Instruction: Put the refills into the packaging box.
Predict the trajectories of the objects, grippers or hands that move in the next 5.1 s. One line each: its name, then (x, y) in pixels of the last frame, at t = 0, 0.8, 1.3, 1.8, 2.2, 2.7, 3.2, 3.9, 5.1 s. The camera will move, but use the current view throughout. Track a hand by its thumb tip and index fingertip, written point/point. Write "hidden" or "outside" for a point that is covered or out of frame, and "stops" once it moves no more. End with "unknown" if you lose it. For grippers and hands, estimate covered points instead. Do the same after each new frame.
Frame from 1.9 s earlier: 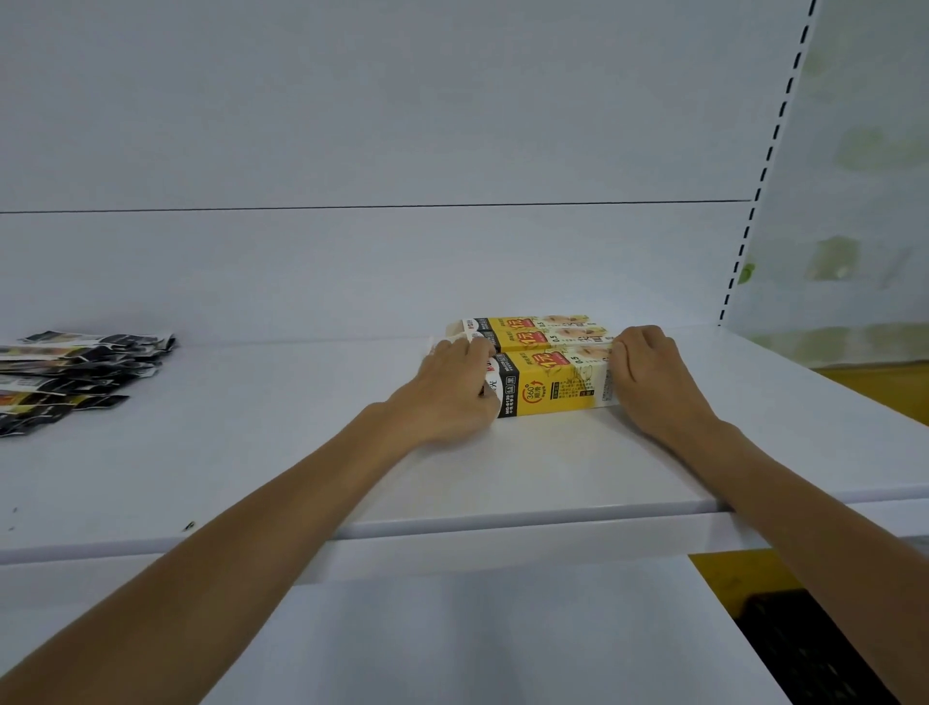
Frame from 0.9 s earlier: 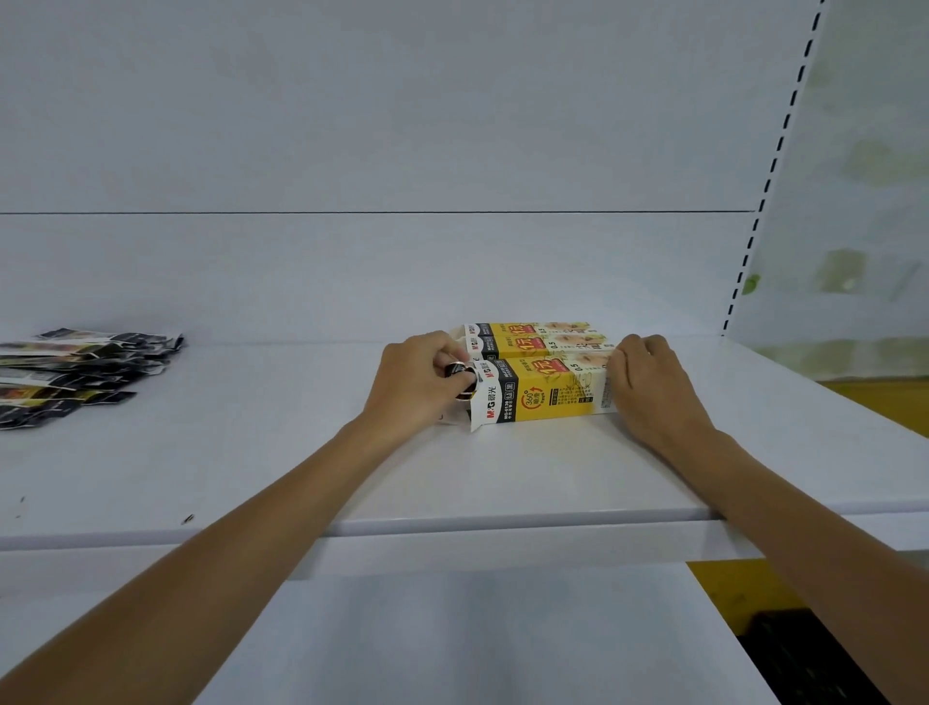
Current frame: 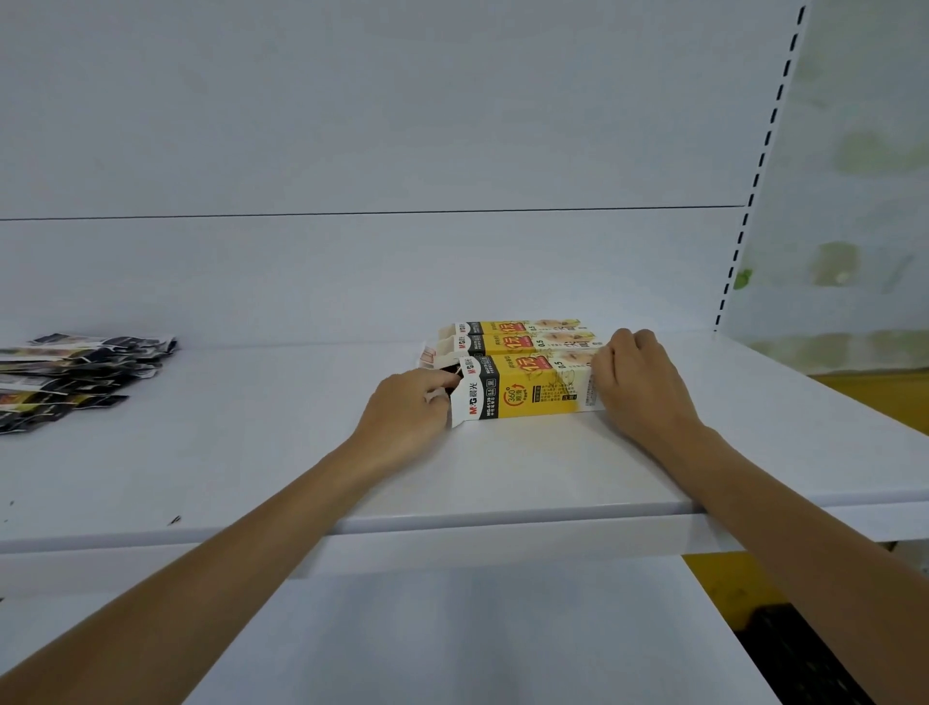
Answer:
bunch of packaged pen refills: hidden hidden hidden outside (1, 421) outside (31, 298) (21, 329) (374, 350)
left hand: (435, 390)/(472, 377) (442, 421)/(478, 393) (245, 406)/(269, 386) outside outside outside outside outside (323, 360)/(314, 369)
right hand: (643, 378)/(617, 380) (604, 350)/(613, 354) (388, 279)/(384, 243) outside (42, 321)/(50, 291) outside outside outside (398, 345)/(374, 310)

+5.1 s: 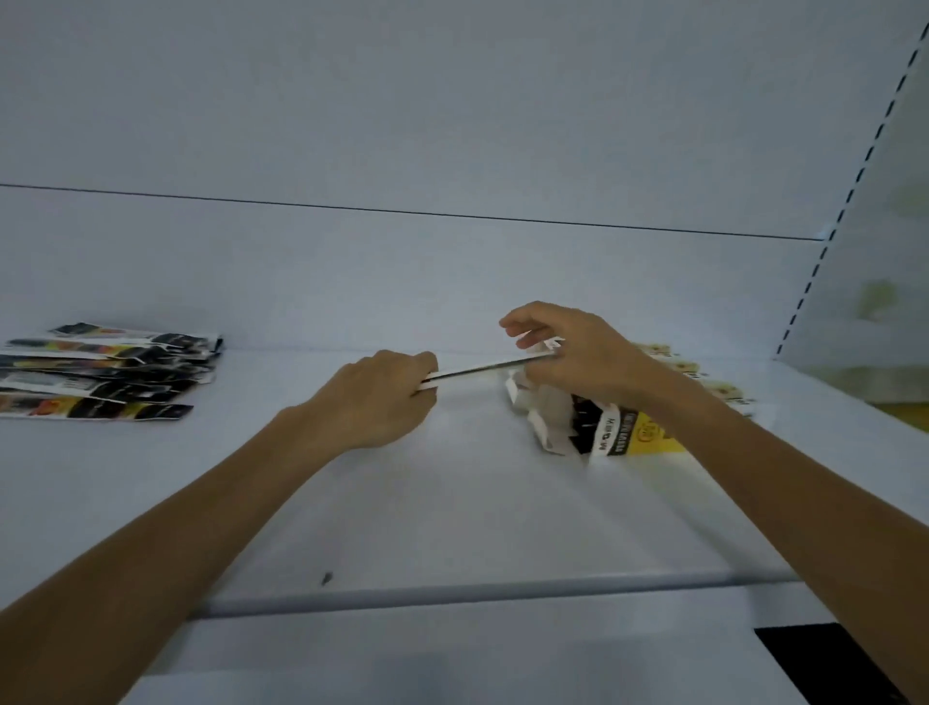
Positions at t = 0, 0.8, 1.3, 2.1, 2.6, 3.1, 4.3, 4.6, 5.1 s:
yellow refill packaging box: (682, 372) (566, 365) (576, 310) (661, 443) (641, 435) (638, 435) (640, 446) (649, 435) (624, 415)
bunch of packaged pen refills: (479, 369) (510, 378) (467, 390) (579, 459) (580, 461) (577, 473) (588, 463) (569, 445) (547, 445)
left hand: (433, 380)/(421, 388) (501, 374)/(462, 410) (451, 390)/(409, 431) (561, 425)/(514, 491) (571, 418)/(546, 439) (572, 445)/(548, 469) (654, 490)/(626, 429) (623, 467)/(610, 413) (602, 451)/(557, 423)
right hand: (521, 368)/(496, 328) (610, 381)/(599, 354) (593, 330)/(599, 296) (734, 500)/(706, 415) (684, 482)/(666, 395) (675, 474)/(657, 387) (663, 473)/(644, 398) (710, 440)/(722, 369) (676, 425)/(694, 360)

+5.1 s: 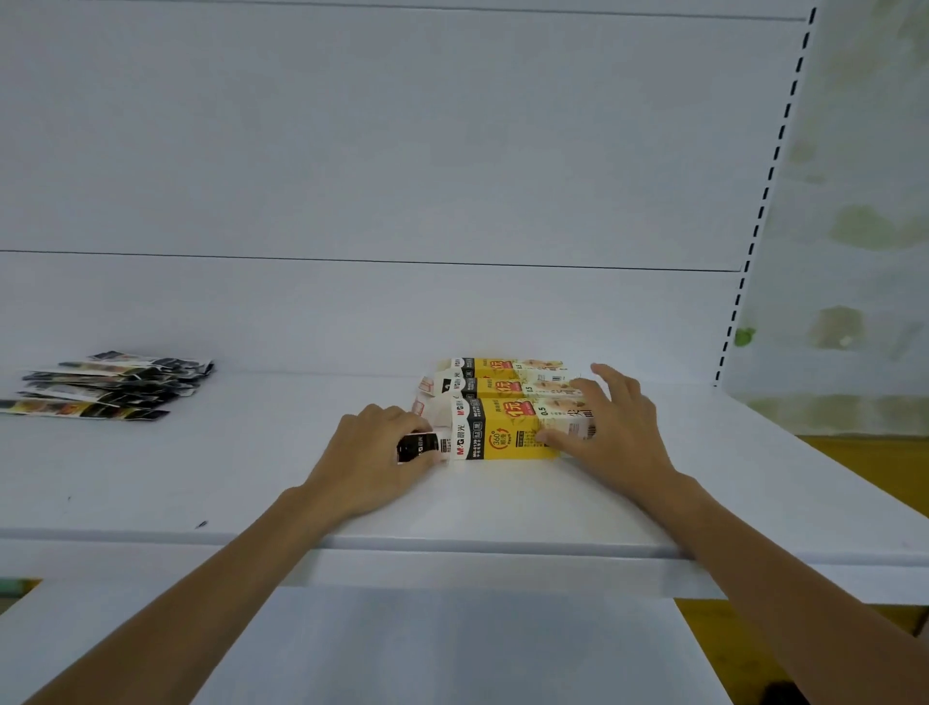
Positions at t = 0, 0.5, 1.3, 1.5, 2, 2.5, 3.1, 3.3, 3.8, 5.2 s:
yellow refill packaging box: (515, 427) (510, 427) (506, 426) (507, 426) (503, 421) (538, 428) stops
bunch of packaged pen refills: hidden hidden hidden hidden hidden hidden hidden hidden (106, 382) (81, 363)
left hand: (447, 447)/(433, 428) (440, 431)/(438, 426) (442, 410)/(445, 407) (447, 427)/(461, 433) (454, 433)/(434, 412) (75, 433)/(75, 414) (62, 394)/(82, 369) (83, 386)/(101, 370) (75, 382)/(98, 371) (59, 370)/(58, 367)
right hand: (532, 431)/(570, 378) (539, 435)/(553, 400) (538, 433)/(553, 398) (539, 432)/(554, 399) (526, 423)/(550, 382) (205, 327)/(217, 281) (147, 350)/(165, 322) (153, 357)/(172, 335) (149, 358)/(163, 339) (117, 348)/(116, 356)

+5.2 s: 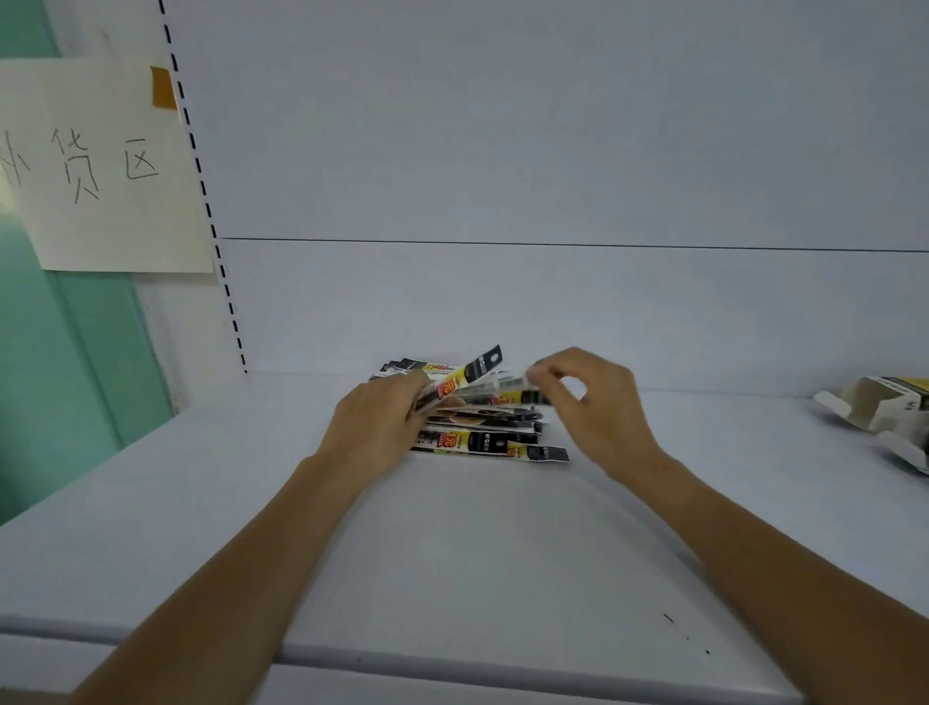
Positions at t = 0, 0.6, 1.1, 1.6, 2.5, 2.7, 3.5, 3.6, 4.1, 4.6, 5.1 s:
bunch of packaged pen refills: (453, 385) (444, 373) (491, 348) (506, 344) outside outside outside outside hidden hidden hidden
left hand: (434, 395)/(425, 391) (454, 326)/(475, 352) (520, 368)/(516, 369) (504, 285)/(542, 327) outside outside/(919, 486) outside outside outside outside (696, 430)/(706, 408)
right hand: (532, 372)/(527, 381) (491, 404)/(482, 400) (502, 269)/(539, 195) (522, 441)/(526, 352) outside outside outside outside outside outside (924, 196)/outside

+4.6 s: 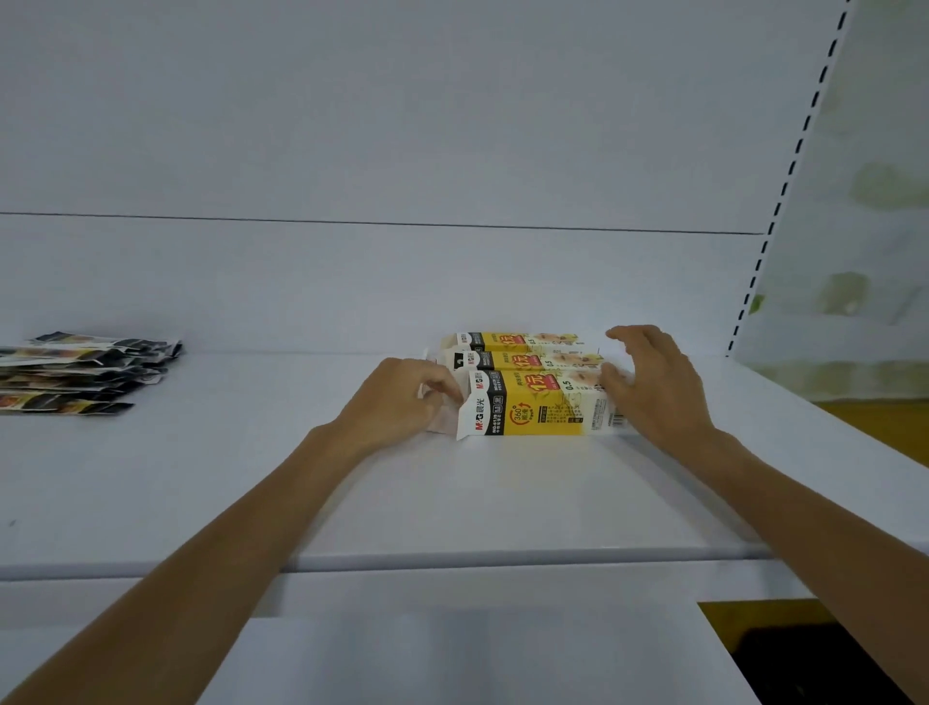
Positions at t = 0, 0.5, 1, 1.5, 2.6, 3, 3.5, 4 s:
left hand: (432, 392)/(463, 400) (113, 370)/(142, 352) outside outside outside outside outside outside
right hand: (608, 361)/(611, 333) (157, 166)/(154, 86) outside (109, 339)/(129, 311) (42, 384)/(57, 392) (49, 394)/(31, 391) outside outside

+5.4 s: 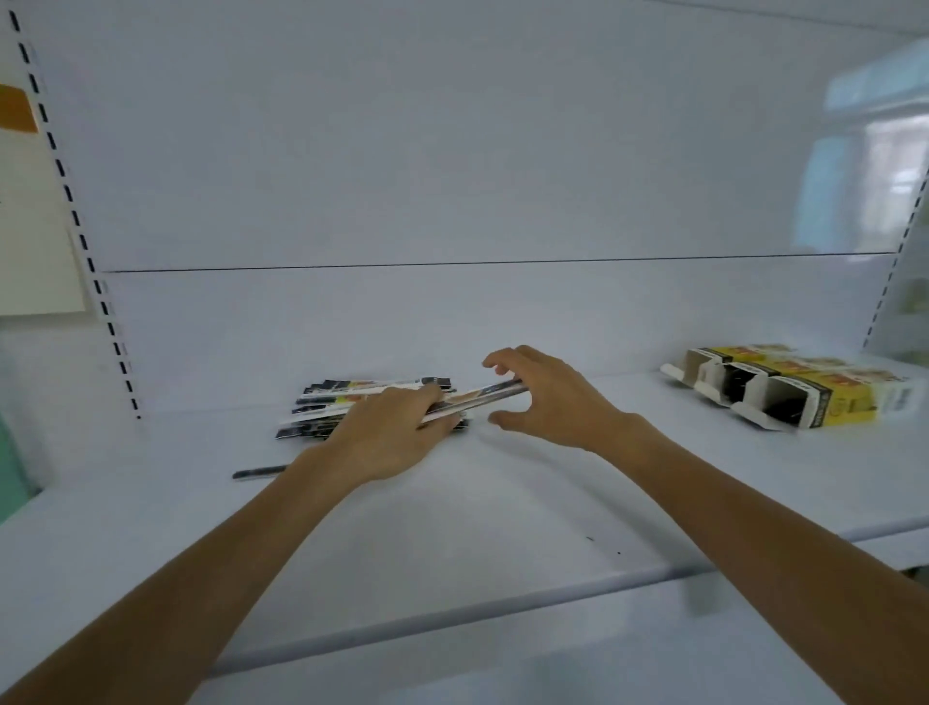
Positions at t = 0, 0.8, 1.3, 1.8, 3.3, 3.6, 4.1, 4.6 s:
yellow refill packaging box: (839, 397) (839, 397) (829, 397) (828, 398) (802, 396) (842, 396) stops
bunch of packaged pen refills: (457, 403) (717, 382) (740, 403) (759, 407) (754, 406) hidden hidden hidden
left hand: (461, 410)/(441, 416) (706, 392)/(695, 382) (734, 414)/(718, 403) (732, 395)/(732, 420) (761, 388)/(736, 402) (790, 404)/(800, 405) (780, 397)/(838, 388) (589, 423)/(584, 398)
right hand: (483, 417)/(482, 366) (813, 330)/(794, 328) (830, 351)/(825, 359) (836, 355)/(835, 366) (857, 350)/(845, 355) (854, 360)/(852, 356) (872, 343)/(861, 347) (650, 308)/(632, 260)

